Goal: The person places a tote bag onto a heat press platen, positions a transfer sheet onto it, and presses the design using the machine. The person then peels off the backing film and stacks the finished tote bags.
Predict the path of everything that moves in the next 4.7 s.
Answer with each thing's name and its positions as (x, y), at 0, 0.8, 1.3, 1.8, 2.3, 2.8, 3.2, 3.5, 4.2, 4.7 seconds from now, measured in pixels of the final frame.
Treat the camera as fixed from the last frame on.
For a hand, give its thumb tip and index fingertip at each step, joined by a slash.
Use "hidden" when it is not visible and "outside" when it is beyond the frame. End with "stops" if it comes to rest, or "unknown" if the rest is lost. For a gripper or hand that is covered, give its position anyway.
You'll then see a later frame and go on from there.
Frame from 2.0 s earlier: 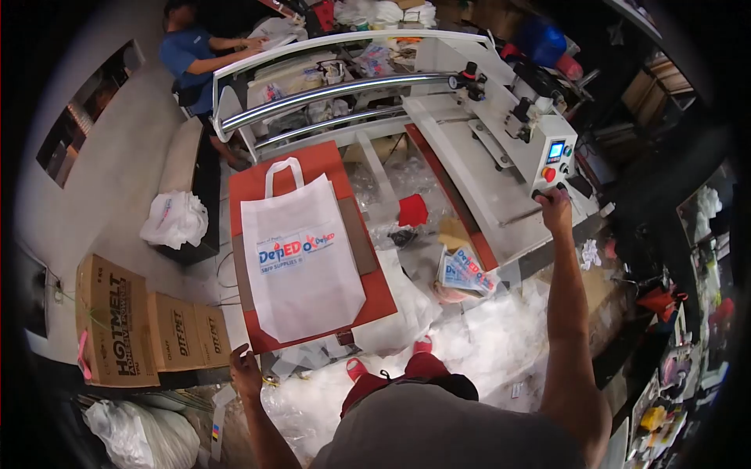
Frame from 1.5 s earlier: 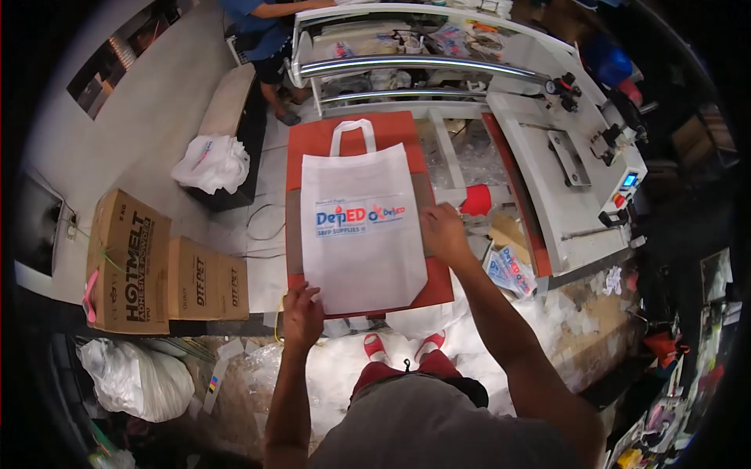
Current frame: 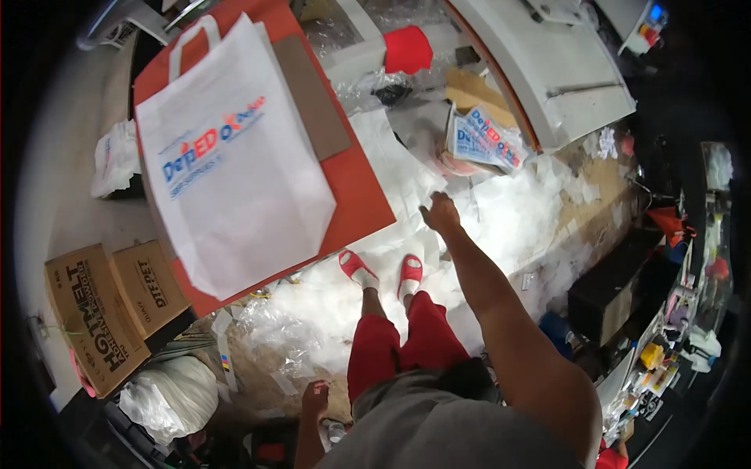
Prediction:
white tote bag: (393, 176) (393, 176) (398, 192) (409, 307) (397, 323) (428, 326) hidden (151, 178) (212, 165) (201, 171)
left hand: (325, 382)/(321, 378) (370, 365)/(364, 361) (377, 368)/(373, 365) (354, 327)/(375, 317) (366, 344)/(356, 345) (375, 336)/(364, 320) unknown
right hand: (420, 209)/(434, 197) (398, 197)/(421, 193) (398, 190)/(412, 187) (457, 308)/(454, 296) (425, 351)/(426, 338) (467, 284)/(470, 263) unknown

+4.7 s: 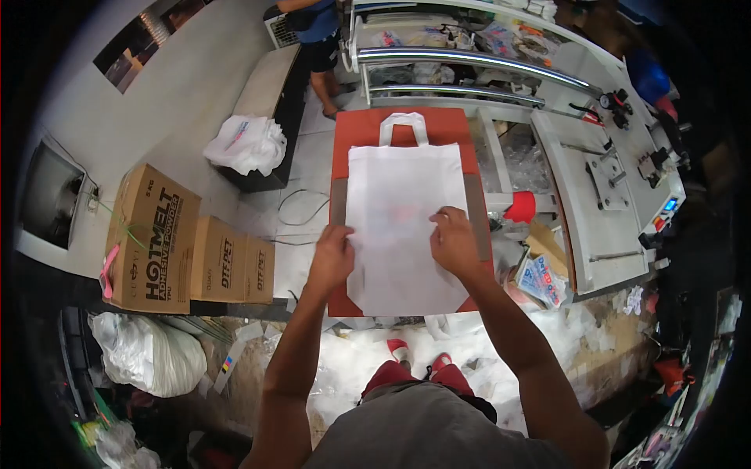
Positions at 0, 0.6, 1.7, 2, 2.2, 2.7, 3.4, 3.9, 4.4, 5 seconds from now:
DepED logo transfer film: (541, 279) (541, 279) (541, 279) (541, 279) (541, 279) (541, 279) (544, 279) (559, 293) (454, 298) (404, 217)
left hand: (350, 240)/(353, 227) (381, 234)/(380, 204) (364, 252)/(364, 250) (355, 252)/(356, 244) (326, 249)/(326, 242) (358, 410)/(353, 410) (419, 399)/(415, 400) (448, 375)/(445, 370) (404, 297)/(403, 285) (363, 205)/(356, 195)
right hand: (438, 229)/(434, 213) (414, 222)/(419, 193) (425, 253)/(430, 223) (442, 249)/(447, 218) (456, 242)/(458, 217) (533, 337)/(532, 338) (563, 286)/(566, 284) (554, 307)/(555, 305) (502, 275)/(500, 268) (450, 233)/(451, 216)

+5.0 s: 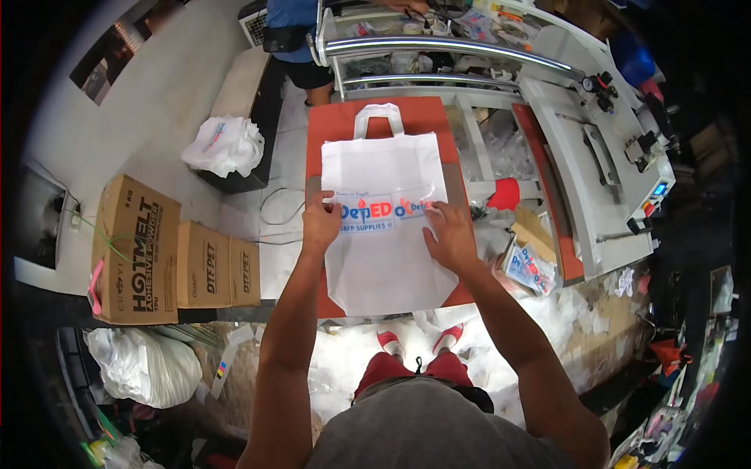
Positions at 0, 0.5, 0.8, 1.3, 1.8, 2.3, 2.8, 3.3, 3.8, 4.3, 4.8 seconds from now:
white heat press head: (608, 162) (608, 162) (608, 162) (602, 159) (539, 160) (408, 164) (357, 176) (349, 160) stops
DepED logo transfer film: hidden hidden hidden hidden (601, 205) (601, 205) (601, 205) (601, 205) (586, 198) (589, 229) hidden
left hand: (338, 203)/(330, 192) (298, 226)/(293, 216) (257, 318)/(255, 322) (307, 378)/(306, 383) (346, 374)/(346, 374) (410, 405)/(410, 406) (440, 442)/(442, 440) (440, 423)/(441, 422) (499, 369)/(498, 370) (500, 380)/(497, 380) (471, 409)/(469, 409)
right hand: (430, 226)/(430, 209) (467, 229)/(473, 212) (621, 237)/(637, 233) (621, 215)/(625, 215) (576, 241)/(584, 240) (478, 271)/(479, 264) (514, 316)/(517, 306) (614, 269)/(614, 267) (608, 187)/(609, 181) (602, 259)/(604, 256) (498, 319)/(501, 308)

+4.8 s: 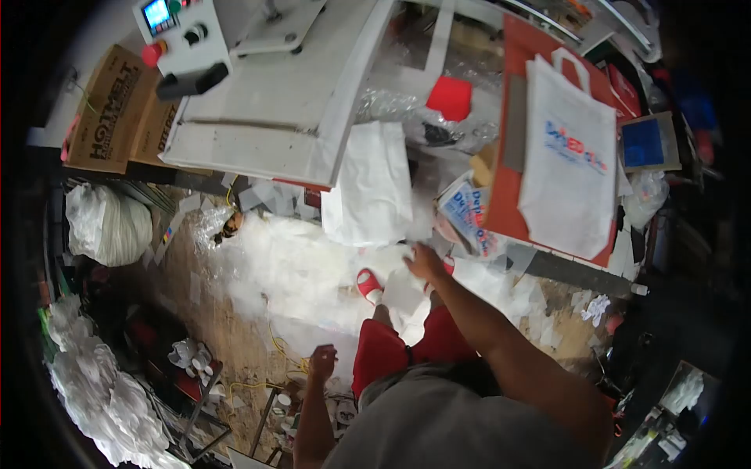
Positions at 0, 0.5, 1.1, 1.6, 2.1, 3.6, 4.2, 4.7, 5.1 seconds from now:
white tote bag: (370, 185) (360, 214) (356, 261) (415, 318) (449, 311) (382, 418) (394, 406) (392, 385) (389, 384)
left hand: (332, 347)/(332, 347) (326, 386)/(327, 386) (307, 297)/(324, 294) (369, 312)/(369, 306) (386, 323)/(387, 316) (353, 431)/(357, 420) (343, 422)/(338, 409) (369, 417)/(365, 410) (350, 406)/(347, 398)
right hand: (403, 255)/(413, 244) (398, 203)/(417, 198) (400, 286)/(400, 264) (409, 353)/(412, 342) (513, 340)/(504, 317) (416, 419)/(412, 403) (436, 414)/(438, 400) (436, 387)/(448, 371) (437, 396)/(428, 378)

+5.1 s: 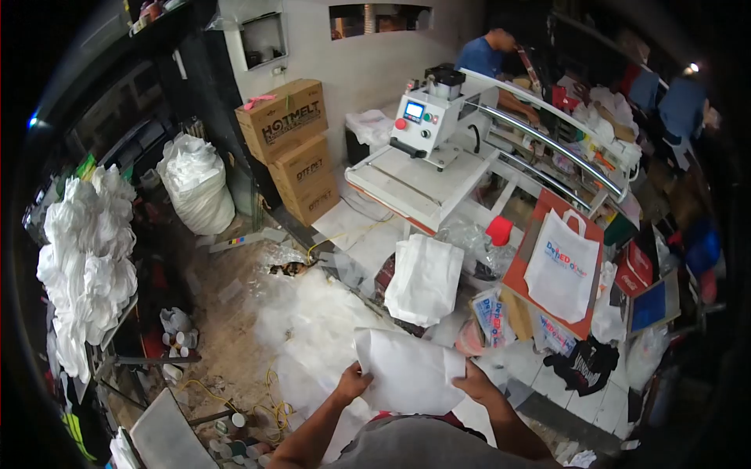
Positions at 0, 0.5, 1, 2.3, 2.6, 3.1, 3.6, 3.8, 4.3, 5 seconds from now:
white tote bag: (408, 371) (407, 371) (446, 352) (563, 267) stops
DepED logo transfer film: (492, 318) (492, 318) (492, 318) hidden hidden hidden hidden (492, 339) (495, 351) (579, 253)
left hand: (371, 372)/(370, 369) (373, 380)/(364, 379) (401, 357)/(399, 355) (547, 243)/(551, 232) (546, 244)/(548, 234) (537, 236)/(541, 224) (379, 350)/(379, 348) (329, 375)/(326, 375) (471, 357)/(474, 349) (553, 236)/(552, 229)
right hand: (448, 378)/(445, 365) (421, 368)/(423, 351) (479, 358)/(490, 331) (592, 280)/(593, 273) (591, 281)/(594, 273) (608, 291)/(611, 290) (508, 351)/(511, 357) (504, 352)/(505, 358) (499, 354)/(496, 349) (603, 276)/(607, 271)

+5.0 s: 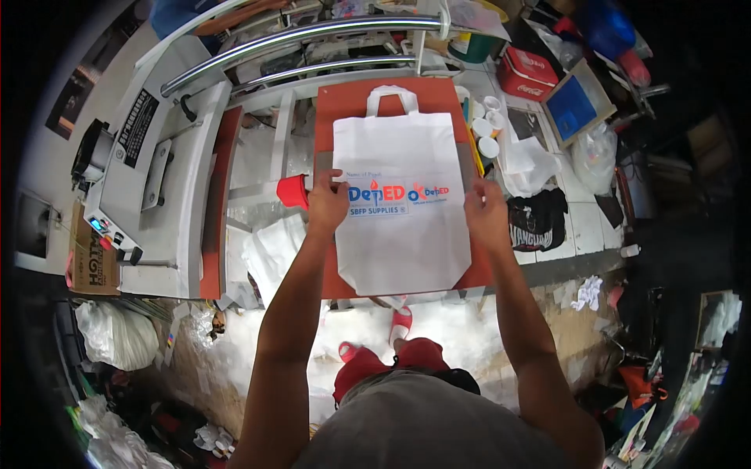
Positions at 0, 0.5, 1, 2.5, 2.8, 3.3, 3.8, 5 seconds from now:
white heat press head: (147, 182) (147, 182) (147, 182) (227, 173) (302, 150) (407, 138) (426, 140) (426, 140)
DepED logo transfer film: hidden hidden hidden (163, 228) (163, 228) (163, 228) (163, 228) (143, 297)
DepED logo transfer film: (397, 195) (404, 186) (401, 188) (309, 286) (309, 286) hidden hidden hidden
left hand: (345, 182)/(338, 171) (349, 176)/(343, 166) (348, 175)/(342, 168) (201, 354)/(201, 355) (213, 385)/(216, 385) (193, 347)/(196, 347) (141, 293)/(141, 291) (153, 315)/(153, 312)
right hand: (470, 193)/(475, 178) (449, 211)/(448, 193) (446, 212)/(446, 195) (261, 291)/(257, 281) (230, 270)/(235, 259) (329, 249)/(339, 244) (324, 270)/(324, 259) (158, 326)/(160, 321)

